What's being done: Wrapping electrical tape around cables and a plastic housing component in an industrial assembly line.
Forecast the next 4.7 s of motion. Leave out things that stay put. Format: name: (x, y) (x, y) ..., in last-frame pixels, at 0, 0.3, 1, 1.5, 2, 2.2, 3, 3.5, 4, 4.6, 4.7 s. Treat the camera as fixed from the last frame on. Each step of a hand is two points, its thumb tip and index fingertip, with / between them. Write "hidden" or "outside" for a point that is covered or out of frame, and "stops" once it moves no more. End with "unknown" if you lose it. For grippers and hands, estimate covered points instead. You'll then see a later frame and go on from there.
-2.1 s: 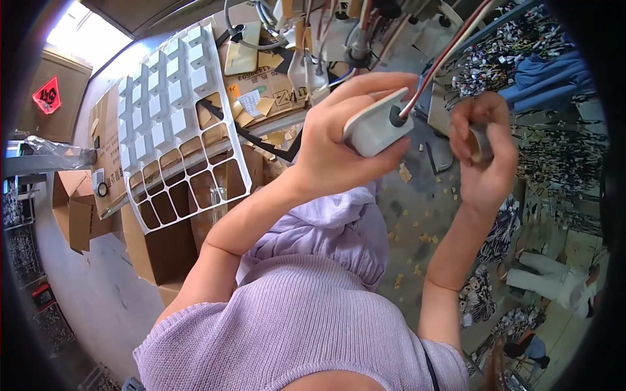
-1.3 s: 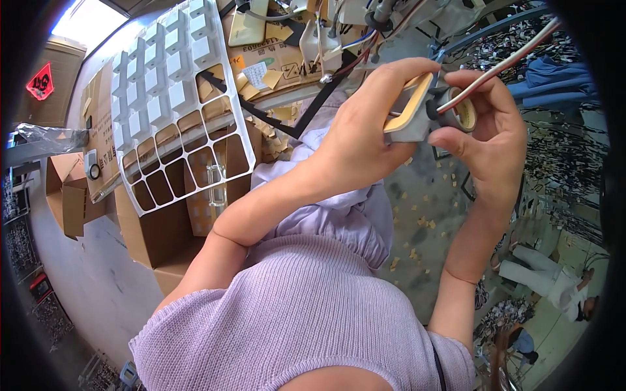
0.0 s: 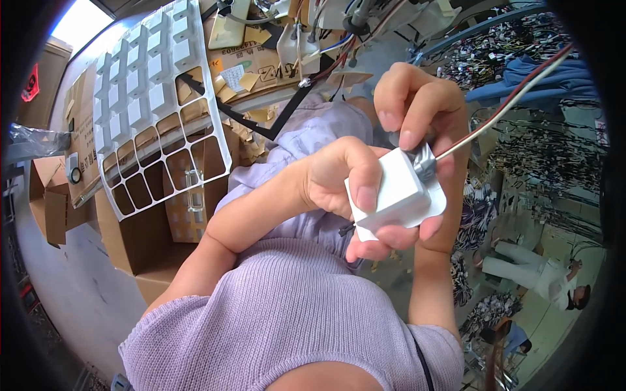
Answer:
roll of gray electrical tape: (421, 142) (401, 97) (432, 108) (387, 106) (413, 150) (431, 130) (436, 137) (411, 115) (392, 94) (390, 115) (382, 118)
white plastic housing with wires: (394, 194) (386, 162) (383, 117) (381, 173) (383, 205) (374, 169) (374, 164) (387, 182) (363, 160) (352, 183) (340, 178)
left hand: (360, 192)/(439, 214) (360, 166)/(424, 194) (387, 156)/(405, 135) (358, 176)/(422, 204) (356, 191)/(413, 255) (343, 165)/(414, 205) (394, 187)/(410, 185) (410, 184)/(415, 161) (387, 131)/(396, 138) (363, 153)/(382, 157) (354, 139)/(372, 143)
right hand: (446, 177)/(405, 133) (415, 121)/(407, 125) (428, 122)/(416, 107) (465, 197)/(386, 50) (426, 190)/(397, 142) (433, 159)/(409, 125) (420, 168)/(411, 130) (402, 106)/(425, 73) (402, 109)/(416, 99) (349, 132)/(353, 92) (346, 138)/(349, 100)

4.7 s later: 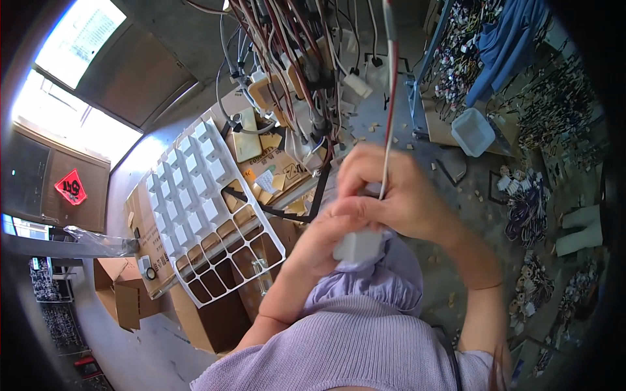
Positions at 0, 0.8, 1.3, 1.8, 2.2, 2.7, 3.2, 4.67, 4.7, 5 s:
roll of gray electrical tape: (370, 192) hidden hidden (453, 165) (403, 214) (403, 208) (399, 224) (397, 203) (397, 201) (393, 212)
white plastic housing with wires: (358, 244) (262, 224) (277, 133) (277, 133) (277, 133) hidden hidden hidden hidden hidden
white plastic housing with wires: hidden hidden (377, 131) (368, 217) (364, 223) (377, 219) (381, 218) (364, 208) (367, 208) (377, 214)
white plastic housing with wires: hidden hidden (405, 128) (413, 180) (413, 180) hidden hidden hidden hidden hidden
left hand: (356, 214)/(376, 209) (245, 226)/(278, 202) (294, 197)/(280, 169) (388, 229)/(368, 197) (381, 240)/(371, 215) (386, 237)/(370, 201) (379, 229)/(377, 191) (370, 221)/(361, 186) (371, 223)/(363, 188) (375, 230)/(370, 194)
right hand: (347, 217)/(343, 187) (437, 102)/(423, 109) (404, 89)/(405, 94) (460, 131)/(442, 126) (399, 231)/(396, 197) (388, 233)/(403, 192) (398, 246)/(386, 211) (395, 227)/(402, 197) (394, 219)/(402, 184) (396, 228)/(386, 192)

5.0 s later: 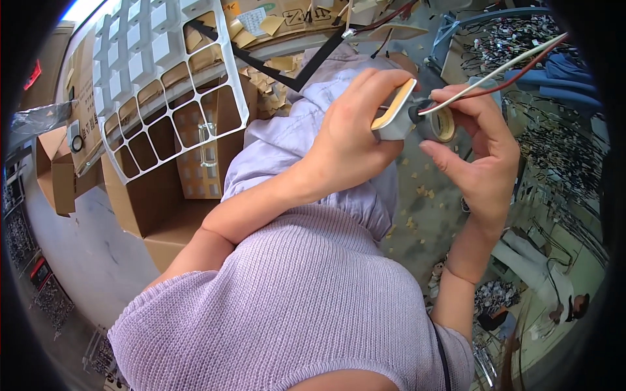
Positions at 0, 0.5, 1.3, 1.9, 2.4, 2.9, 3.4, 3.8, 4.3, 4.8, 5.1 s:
roll of gray electrical tape: (437, 124) (441, 139) (400, 112) (398, 131) (446, 122) (442, 126) (407, 122) (433, 135) (405, 159) (441, 134) (394, 95)
white plastic housing with wires: (396, 113) (405, 125) (390, 184) (387, 204) (396, 139) (398, 134) (385, 180) (398, 121) (381, 212) (381, 150) (385, 118)
left hand: (391, 131)/(411, 86) (399, 144)/(418, 103) (352, 177)/(423, 223) (348, 190)/(413, 248) (399, 177)/(421, 157) (392, 171)/(416, 144) (373, 211)/(410, 210) (395, 145)/(402, 115) (354, 214)/(411, 251) (375, 175)/(414, 179) (398, 145)/(394, 124)
right hand: (428, 145)/(443, 96) (439, 158)/(432, 113) (440, 173)/(419, 67) (418, 162)/(411, 149) (440, 139)/(424, 121) (428, 136)/(430, 116) (421, 153)/(408, 155) (421, 146)/(424, 121) (449, 244)/(390, 137) (452, 159)/(428, 116) (441, 144)/(433, 90)

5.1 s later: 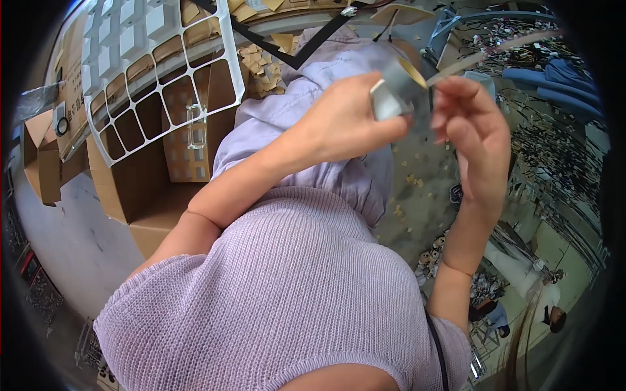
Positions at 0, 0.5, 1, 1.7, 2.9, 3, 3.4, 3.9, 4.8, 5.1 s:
roll of gray electrical tape: (404, 78) (461, 112) (430, 98) hidden hidden hidden (512, 109) (490, 118) (465, 88) (474, 153)
white plastic housing with wires: (389, 102) (377, 130) (392, 135) (350, 102) outside stops
white plastic housing with wires: hidden hidden hidden hidden (492, 121) (461, 110) (429, 71) (445, 102) (448, 150) (427, 201)
left hand: (403, 129)/(398, 108) (397, 113)/(415, 165) (426, 132)/(432, 128) (375, 113)/(373, 102) (424, 124)/(440, 27) (447, 166)/(464, 98) (439, 102)/(459, 54) (440, 120)/(476, 74) (447, 168)/(480, 184) (408, 204)/(451, 264)
right hand: (451, 130)/(441, 79) (441, 142)/(436, 95) (425, 85)/(428, 79) (388, 123)/(405, 107) (543, 120)/(516, 134) (531, 119)/(502, 150) (514, 107)/(512, 87) (457, 136)/(490, 92) (509, 138)/(505, 56) (494, 189)/(462, 137)

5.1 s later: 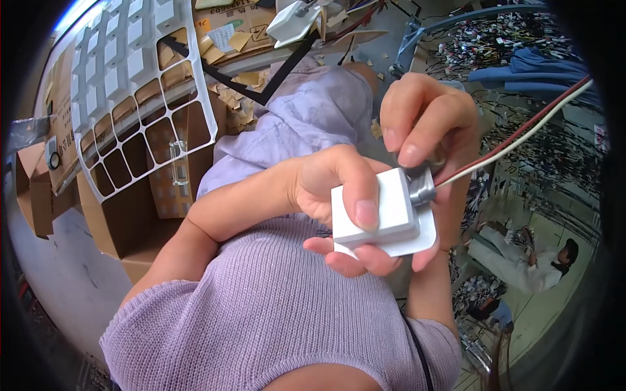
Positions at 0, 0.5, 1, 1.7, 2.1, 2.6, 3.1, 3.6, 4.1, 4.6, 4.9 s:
roll of gray electrical tape: (426, 161) (405, 230) (373, 162) (377, 149) (414, 131) (419, 135) (404, 145) (406, 135) (441, 124) (383, 71) (416, 138)
white plastic housing with wires: (383, 213) (380, 222) (377, 223) (364, 233) (380, 223) (386, 228) (387, 231) (392, 220) (388, 135) (380, 113) (369, 195)
left hand: (359, 218)/(421, 270) (375, 213)/(419, 283) (379, 139)/(431, 270) (352, 188)/(383, 312) (386, 181)/(400, 286) (394, 204)/(408, 291) (401, 201)/(412, 293) (397, 198)/(422, 270) (398, 167)/(406, 146) (388, 131)/(395, 104) (367, 188)/(404, 233)
right hand: (448, 192)/(415, 148) (477, 213)/(447, 162) (449, 207)/(414, 114) (389, 186)/(389, 140) (409, 178)/(416, 126) (394, 191)/(421, 137) (414, 181)/(411, 157) (424, 186)/(424, 181) (428, 144)/(413, 127) (471, 160)/(425, 127) (429, 205)/(382, 141)

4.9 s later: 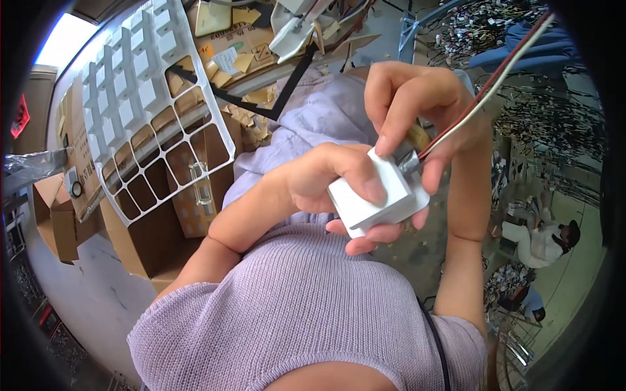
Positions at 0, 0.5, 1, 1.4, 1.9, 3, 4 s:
roll of gray electrical tape: (415, 137) (350, 72) (421, 99) (383, 83) (369, 59) hidden hidden
white plastic housing with wires: (379, 195) (340, 111) (353, 134) (357, 146) (327, 105) (294, 159) (346, 56)
left hand: (375, 189)/(417, 227) (359, 117)/(357, 82) (371, 120)/(394, 145) (388, 135)/(382, 121) (356, 108)/(358, 67) (336, 162)/(328, 144) outside
right hand: (437, 198)/(383, 145) (422, 139)/(410, 73) (403, 146)/(397, 106) (363, 87)/(383, 40) (418, 120)/(388, 100) (358, 164)/(376, 139) (453, 152)/(424, 163)

